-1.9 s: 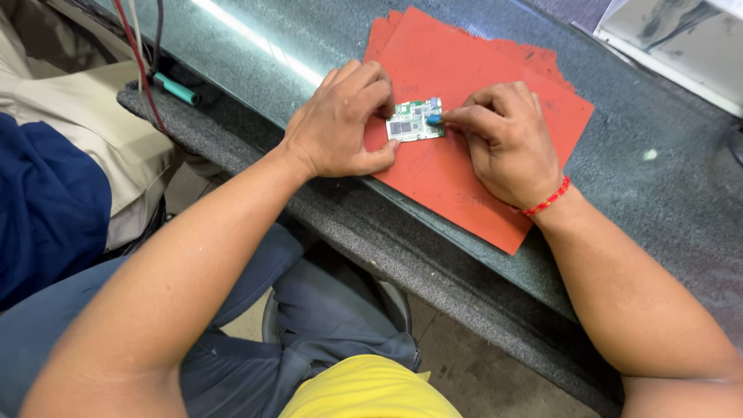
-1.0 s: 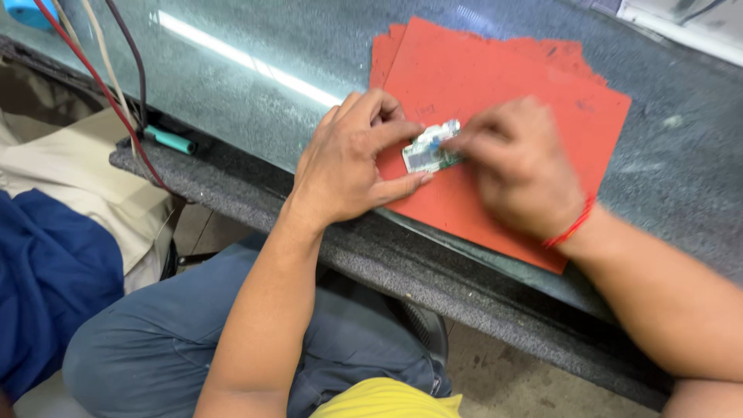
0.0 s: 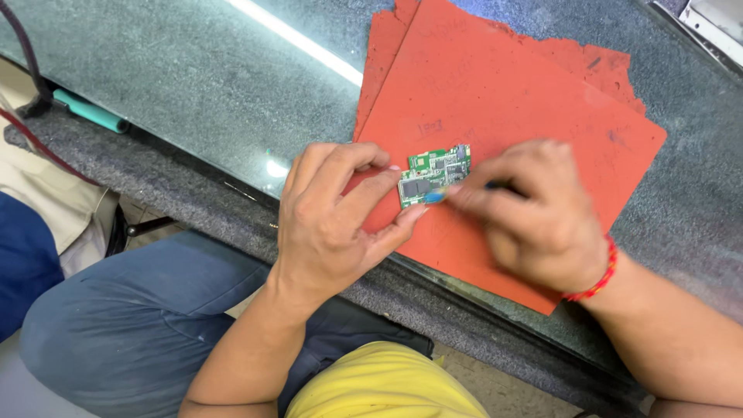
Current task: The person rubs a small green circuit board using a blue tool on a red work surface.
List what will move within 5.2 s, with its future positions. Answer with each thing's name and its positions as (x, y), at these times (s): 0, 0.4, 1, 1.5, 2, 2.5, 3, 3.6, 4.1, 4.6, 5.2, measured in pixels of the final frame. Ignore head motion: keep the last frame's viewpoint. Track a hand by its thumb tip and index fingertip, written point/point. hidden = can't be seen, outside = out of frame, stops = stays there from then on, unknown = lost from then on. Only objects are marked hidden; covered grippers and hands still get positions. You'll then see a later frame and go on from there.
small green circuit board: (434, 175) (447, 182) (422, 180) (441, 199) (427, 209) (432, 211) (418, 217) (447, 212) (437, 213) (438, 201) (432, 216)
small blue-tipped tool: (440, 196) (422, 214) (414, 199) (474, 170) (440, 207) (438, 169) (406, 199) (474, 171) (450, 187) (437, 206) (427, 189)
left hand: (413, 209)/(396, 173) (421, 220)/(411, 184) (422, 263)/(411, 212) (428, 266)/(415, 239) (419, 237)/(391, 215) (424, 244)/(383, 243) (416, 242)/(383, 229) (436, 249)/(409, 214) (428, 251)/(404, 218) (436, 240)/(402, 214) (428, 246)/(398, 230)
right hand: (493, 202)/(461, 198) (471, 226)/(442, 217) (452, 204)/(437, 202) (500, 171)/(484, 173) (478, 205)/(460, 209) (474, 174)/(458, 176) (440, 202)/(423, 202) (471, 193)/(447, 188) (485, 187)/(464, 186) (472, 222)/(456, 215) (465, 202)/(436, 200)

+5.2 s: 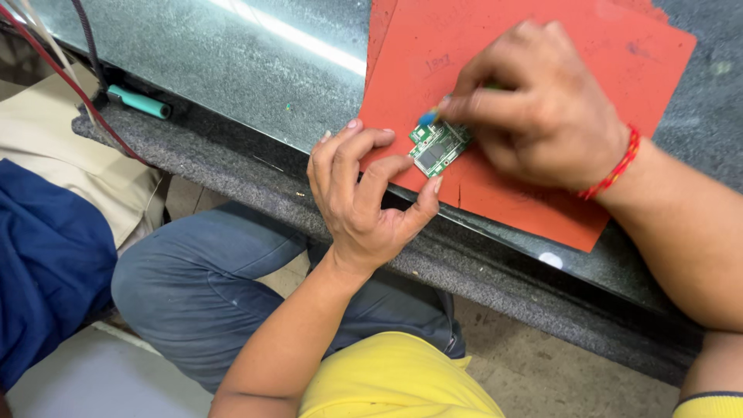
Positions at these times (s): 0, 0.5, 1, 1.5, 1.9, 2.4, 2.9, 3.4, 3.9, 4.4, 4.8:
small green circuit board: (439, 142) (443, 134) (437, 133) (435, 136) (430, 130) (439, 135) (434, 134) stops
small blue-tipped tool: (433, 115) (467, 112) (466, 141) (449, 110) (439, 119) (439, 102) (440, 118) (463, 127) (433, 129) (439, 163) (441, 155)
right hand: (474, 129)/(442, 124) (508, 109)/(481, 111) (502, 137)/(476, 137) (487, 113)/(458, 117) (481, 142)/(447, 146) (473, 118)/(445, 124) (474, 101)/(456, 114) (511, 119)/(480, 122) (475, 117)/(447, 118) (479, 151)/(445, 147) (482, 158)/(445, 152)

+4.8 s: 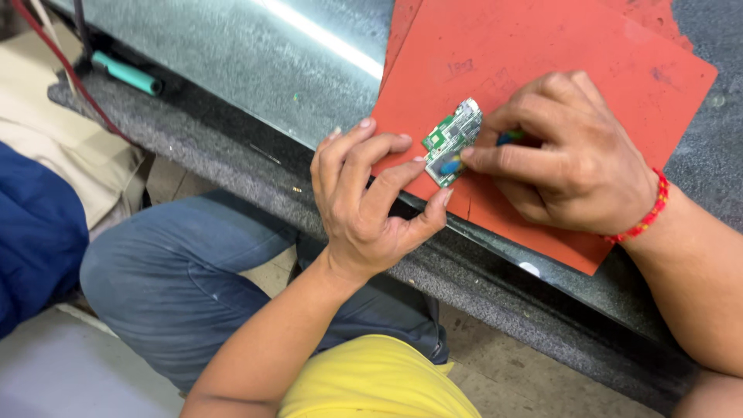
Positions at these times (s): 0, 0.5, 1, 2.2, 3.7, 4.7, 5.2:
small green circuit board: (453, 140) (448, 138) (448, 138) (437, 167) (451, 145) (452, 156) (447, 146)
small blue-tipped tool: (456, 164) (442, 174) (440, 159) (442, 151) (439, 170) (478, 117) (460, 105)
left hand: (443, 186)/(417, 163) (445, 187)/(418, 160) (444, 187)/(417, 162) (449, 194)/(409, 160) (440, 178)/(490, 85) (433, 196)/(430, 142) (437, 202)/(432, 178)
right hand: (498, 171)/(463, 161) (491, 175)/(458, 164) (482, 167)/(446, 163) (478, 151)/(453, 146) (502, 160)/(460, 161) (520, 135)/(483, 131) (495, 128)/(462, 123)

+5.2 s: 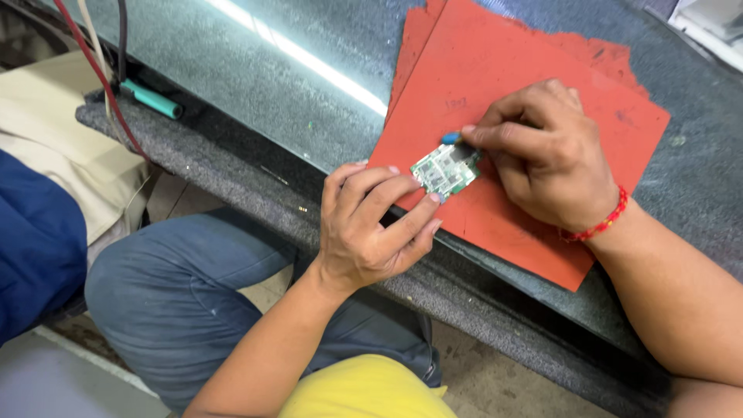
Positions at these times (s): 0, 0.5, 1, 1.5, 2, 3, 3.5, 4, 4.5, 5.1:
small green circuit board: (445, 171) (448, 173) (444, 167) (441, 175) (443, 170) (438, 160) (429, 167) (437, 159) (432, 169) (438, 195)
small blue-tipped tool: (456, 137) (451, 146) (450, 153) (442, 151) (462, 150) (450, 143) (425, 167) (426, 173) (432, 177) (433, 193)
left hand: (435, 220)/(432, 199) (434, 219)/(436, 200) (431, 217)/(435, 199) (427, 218)/(433, 199) (427, 224)/(430, 203) (430, 224)/(433, 204) (435, 203)/(416, 141) (435, 209)/(424, 201) (438, 210)/(411, 139) (418, 222)/(407, 203)
right hand: (487, 158)/(458, 151) (483, 159)/(458, 150) (486, 149)/(463, 152) (491, 146)/(462, 150) (492, 150)/(467, 152) (492, 171)/(458, 163) (462, 182)/(436, 172) (477, 174)/(445, 174) (482, 172)/(454, 173) (482, 193)/(454, 188)

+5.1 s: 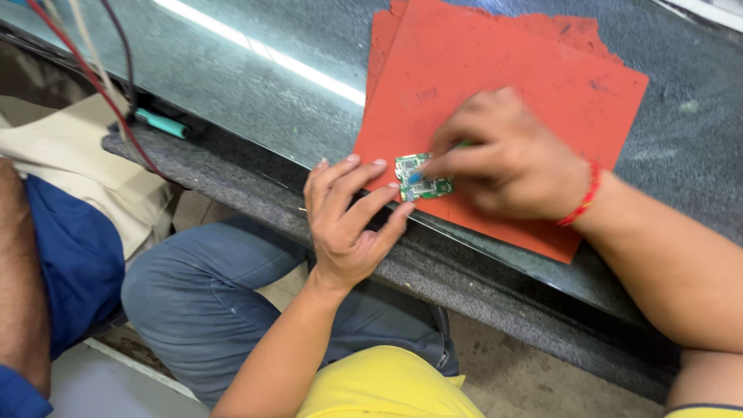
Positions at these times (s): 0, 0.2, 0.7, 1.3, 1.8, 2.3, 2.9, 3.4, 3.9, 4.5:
small blue-tipped tool: (419, 175) (414, 159) (399, 173) (417, 188) (423, 167) (441, 137) (452, 150) (438, 168) (416, 189) (413, 166)
left hand: (409, 205)/(394, 187) (400, 211)/(391, 198) (404, 214)/(401, 204) (412, 221)/(408, 205) (416, 197)/(389, 156) (430, 199)/(397, 170) (426, 200)/(392, 172) (428, 202)/(397, 171) (428, 197)/(404, 155) (428, 199)/(402, 154)
right hand: (467, 170)/(436, 167) (450, 163)/(420, 161) (453, 163)/(412, 166) (472, 180)/(434, 179) (470, 166)/(438, 160) (467, 155)/(436, 150) (484, 151)/(456, 149) (479, 179)/(452, 172) (469, 178)/(441, 180) (465, 179)/(428, 172)

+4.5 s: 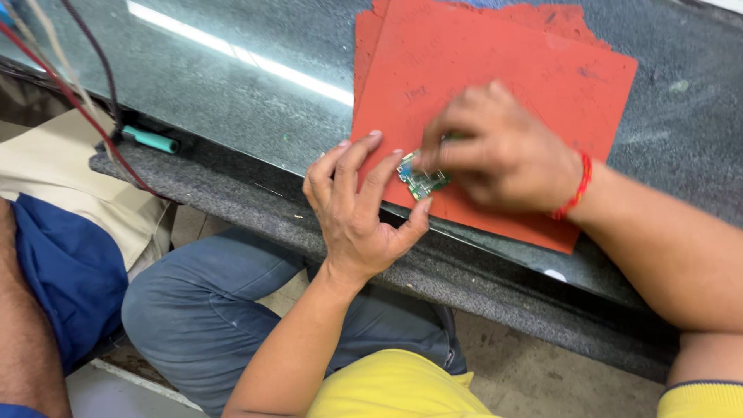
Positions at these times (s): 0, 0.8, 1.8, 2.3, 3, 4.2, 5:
small blue-tipped tool: (410, 168) (430, 148) (461, 149) (459, 181) (437, 184) (440, 139) (437, 135)
right hand: (462, 179)/(425, 174) (467, 159)/(442, 164) (493, 156)/(475, 161) (496, 164)/(478, 167) (486, 162)/(468, 167) (469, 145)/(445, 150) (468, 142)/(445, 150)

